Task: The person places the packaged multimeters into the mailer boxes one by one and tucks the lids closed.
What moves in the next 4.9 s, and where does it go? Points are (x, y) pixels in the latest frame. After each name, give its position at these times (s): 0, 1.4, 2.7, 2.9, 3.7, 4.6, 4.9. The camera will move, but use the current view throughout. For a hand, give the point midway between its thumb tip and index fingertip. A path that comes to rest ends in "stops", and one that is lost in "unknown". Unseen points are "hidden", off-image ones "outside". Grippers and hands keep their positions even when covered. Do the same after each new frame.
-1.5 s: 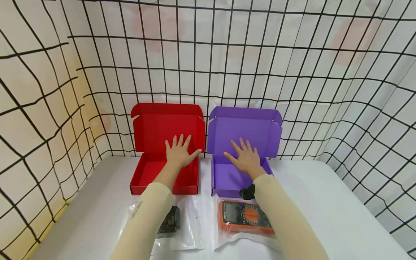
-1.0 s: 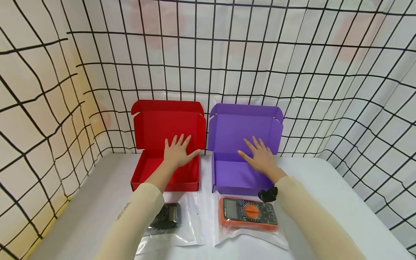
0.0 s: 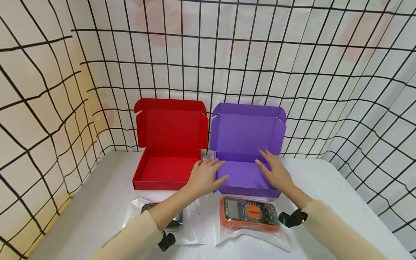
orange multimeter in clear bag: (250, 214) (250, 215) (251, 214) (251, 215) (252, 206) (250, 167) (247, 163)
left hand: (230, 169) (247, 216) (245, 215) (246, 215) (249, 205) (247, 167) (246, 162)
right hand: (261, 157) (280, 175) stops

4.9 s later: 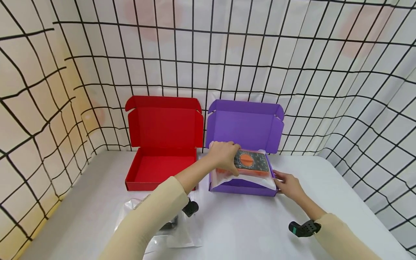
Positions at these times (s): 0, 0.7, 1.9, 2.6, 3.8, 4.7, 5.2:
left hand: (242, 161) (241, 163) (243, 166) (241, 166) (231, 126) (215, 125) (217, 128)
right hand: (275, 175) (275, 175) (275, 175) (275, 175) (277, 139) (288, 129) (286, 132)

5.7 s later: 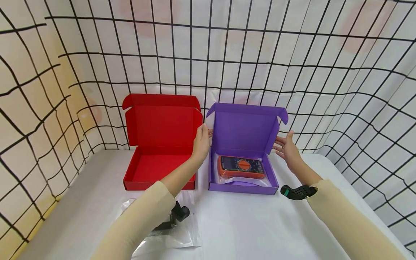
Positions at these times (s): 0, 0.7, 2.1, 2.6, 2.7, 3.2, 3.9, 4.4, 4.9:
purple mailer box: (244, 150) (244, 154) (244, 165) (243, 170) (244, 171) (242, 173) stops
left hand: (209, 125) (208, 131) (215, 149) (217, 160) (216, 161) (216, 170) (214, 174) (213, 184) (215, 187)
right hand: (286, 134) (288, 143) (284, 156) (282, 166) (280, 167) (276, 175) (276, 178) (278, 185) (279, 188)

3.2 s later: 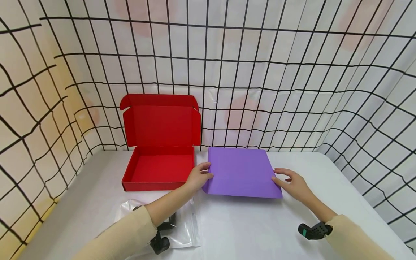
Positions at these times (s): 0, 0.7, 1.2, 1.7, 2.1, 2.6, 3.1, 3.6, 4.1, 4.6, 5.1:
left hand: (215, 169) (213, 173) (213, 184) (214, 186) (214, 189) (215, 190) (213, 192) (213, 183) (218, 183) (214, 166) (214, 166)
right hand: (275, 174) (275, 177) (277, 184) (278, 187) (280, 186) (279, 187) (278, 187) (274, 183) stops

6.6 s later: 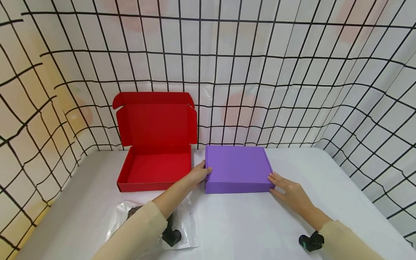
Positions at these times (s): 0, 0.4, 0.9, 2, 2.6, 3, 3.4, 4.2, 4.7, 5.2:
left hand: (212, 164) (212, 164) (213, 164) (214, 176) (212, 179) (213, 179) (212, 181) (213, 179) (215, 177) (201, 185)
right hand: (270, 184) (271, 184) (271, 170) (268, 165) (269, 165) (269, 165) (268, 165) (269, 163) (255, 151) (225, 156)

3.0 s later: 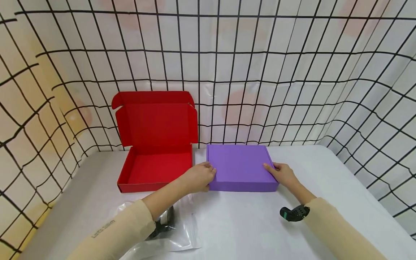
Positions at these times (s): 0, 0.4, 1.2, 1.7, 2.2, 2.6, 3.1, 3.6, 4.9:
black multimeter in clear bag: (161, 222) (161, 222) (161, 222) (161, 222) (161, 222) (161, 222) (161, 222) (135, 230) (133, 229)
left hand: (214, 179) (214, 181) (214, 179) (216, 177) (202, 186) (179, 192) (165, 208) (158, 218) (155, 219)
right hand: (271, 164) (271, 164) (271, 162) (257, 150) (226, 156) (199, 158) (193, 161) (193, 164) (193, 166)

